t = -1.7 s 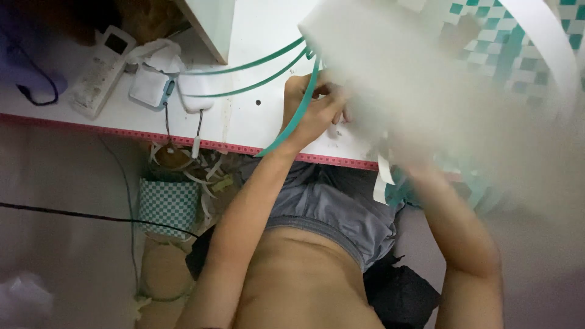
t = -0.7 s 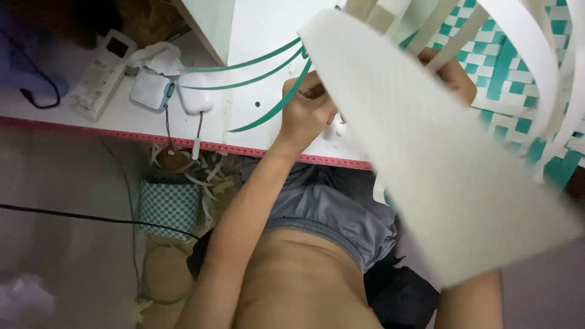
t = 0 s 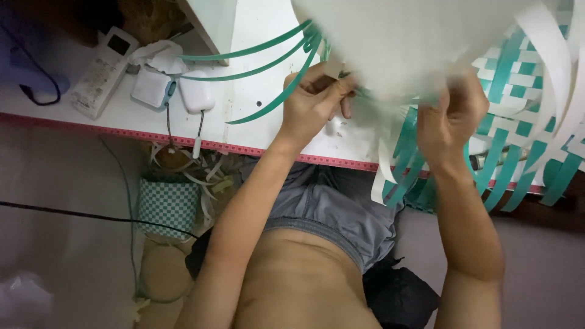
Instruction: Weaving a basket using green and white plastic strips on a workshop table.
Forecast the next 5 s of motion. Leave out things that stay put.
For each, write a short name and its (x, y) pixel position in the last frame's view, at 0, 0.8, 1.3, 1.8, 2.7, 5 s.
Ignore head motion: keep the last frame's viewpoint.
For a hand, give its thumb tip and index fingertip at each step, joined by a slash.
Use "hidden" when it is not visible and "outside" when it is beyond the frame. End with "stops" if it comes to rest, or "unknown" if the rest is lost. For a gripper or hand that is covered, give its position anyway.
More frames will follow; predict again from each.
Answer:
green and white woven basket: (480, 82) (469, 86) (469, 84) (480, 81) (465, 80) (450, 78)
left hand: (355, 81)/(359, 79) (356, 78)/(361, 71) (354, 87)/(343, 59) (423, 96)/(413, 45) (403, 32)/(417, 30) unknown
right hand: (447, 91)/(450, 63) (444, 70)/(455, 77) (426, 64)/(433, 71) (420, 80)/(425, 91) (415, 93)/(403, 83) (398, 93)/(399, 91)

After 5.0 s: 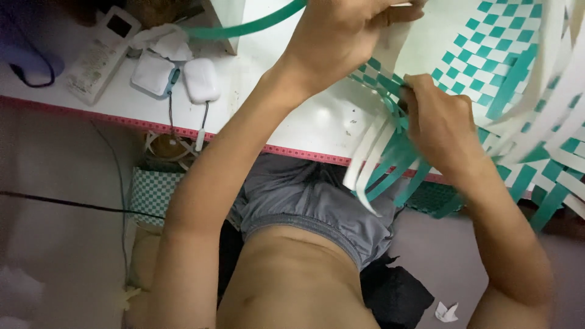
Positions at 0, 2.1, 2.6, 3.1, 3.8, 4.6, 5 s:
green and white woven basket: (466, 80) (468, 81) (471, 80) (475, 79) stops
right hand: (411, 92)/(412, 91) (416, 103)/(427, 106) (411, 99)/(415, 112) (419, 106)/(420, 113) (376, 128)/(410, 93) (397, 99)/(391, 93) (392, 108)/(389, 94)

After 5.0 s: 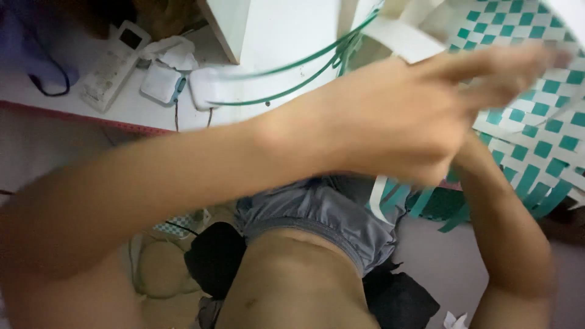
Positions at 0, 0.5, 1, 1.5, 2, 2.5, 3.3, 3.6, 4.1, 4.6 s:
green and white woven basket: (475, 82) (476, 82) (470, 81) (470, 82) (471, 82) (469, 80) (458, 81) (458, 81) (461, 82) (469, 82)
left hand: (467, 139)/(419, 139) (347, 110)/(371, 105) (346, 75)/(346, 57) (364, 67)/(366, 38) (368, 95)/(373, 65) (357, 85)/(373, 65) (361, 85)/(355, 70) (359, 81)/(348, 66) (376, 90)/(374, 63) (384, 79)/(400, 80)
right hand: (392, 112)/(388, 99) (395, 113)/(375, 100) (387, 108)/(373, 92) (382, 98)/(374, 78) (391, 96)/(378, 73) (390, 97)/(387, 106) (392, 92)/(387, 91) (400, 97)/(386, 83) (395, 91)/(381, 81) (391, 91)/(377, 105)

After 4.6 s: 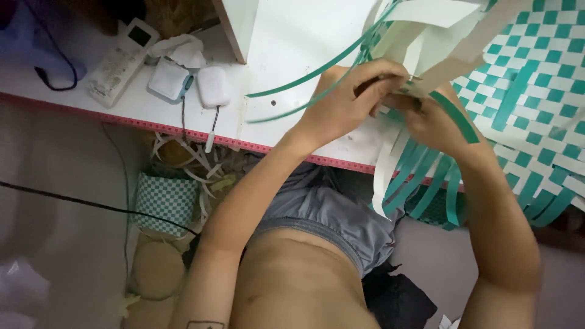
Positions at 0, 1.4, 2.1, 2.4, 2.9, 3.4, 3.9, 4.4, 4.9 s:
left hand: (393, 82)/(408, 84) (416, 79)/(423, 82) (425, 73)/(430, 77) (435, 89)/(430, 107) (417, 78)/(416, 88) (396, 111)/(414, 82) (403, 88)/(410, 92) (393, 80)/(397, 80) (394, 73)/(381, 92)
right hand: (397, 94)/(382, 108) (419, 88)/(410, 111) (407, 97)/(398, 115) (403, 96)/(405, 115) (419, 94)/(411, 97) (418, 109)/(412, 95) (414, 110)/(406, 97) (400, 109)/(417, 124) (403, 92)/(403, 95)

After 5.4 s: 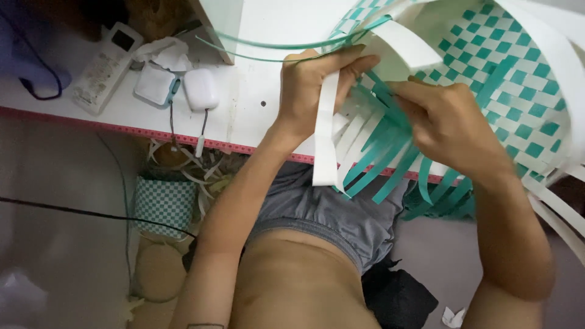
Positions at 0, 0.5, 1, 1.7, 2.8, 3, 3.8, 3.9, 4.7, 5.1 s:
green and white woven basket: (457, 82) (454, 85) (452, 84) (451, 83) (453, 78) (454, 84) (444, 76) (444, 74) (439, 71) (432, 70)
left hand: (365, 62)/(372, 49) (356, 69)/(358, 47) (312, 79)/(306, 53) (338, 58)/(337, 23) (343, 194)/(340, 189) (383, 182)/(377, 173) (350, 71)/outside (351, 64)/outside (337, 48)/(337, 12) (336, 59)/(333, 14)
right hand: (403, 99)/(393, 111) (389, 99)/(376, 102) (395, 100)/(389, 111) (384, 97)/(375, 107) (383, 96)/(375, 100) (375, 96)/(366, 85) (364, 95)/(347, 69) (362, 91)/(348, 64) (332, 51)/(338, 45) (338, 45)/(335, 42)

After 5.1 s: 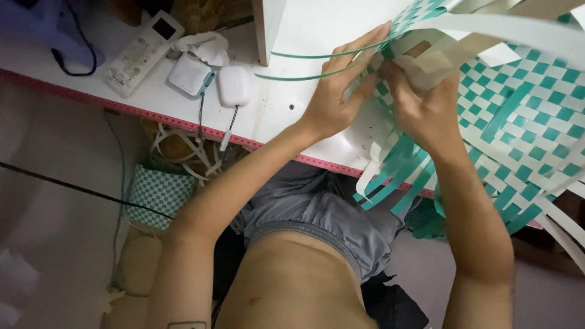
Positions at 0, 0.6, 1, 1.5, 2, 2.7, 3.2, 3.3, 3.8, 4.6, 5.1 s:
green and white woven basket: (475, 96) (482, 101) (486, 101) (488, 96) (487, 98) (482, 99) (501, 100) (495, 100) (489, 96) (486, 95) (501, 99)
left hand: (379, 74)/(386, 32) (372, 92)/(377, 88) (388, 92)/(399, 80) (367, 79)/(377, 66) (353, 89)/(364, 69) (354, 43)/(379, 32) (369, 86)/(368, 84) (374, 75)/(381, 66) (389, 75)/(378, 83) (355, 102)/(374, 107) (393, 43)/(377, 5)
right hand: (388, 61)/(385, 58) (386, 68)/(383, 69) (391, 91)/(394, 82) (390, 69)/(386, 73) (390, 100)/(403, 81) (386, 69)/(376, 64) (380, 76)/(388, 60) (377, 76)/(387, 56) (407, 67)/(391, 58) (387, 77)/(400, 41) (392, 56)/(384, 47)

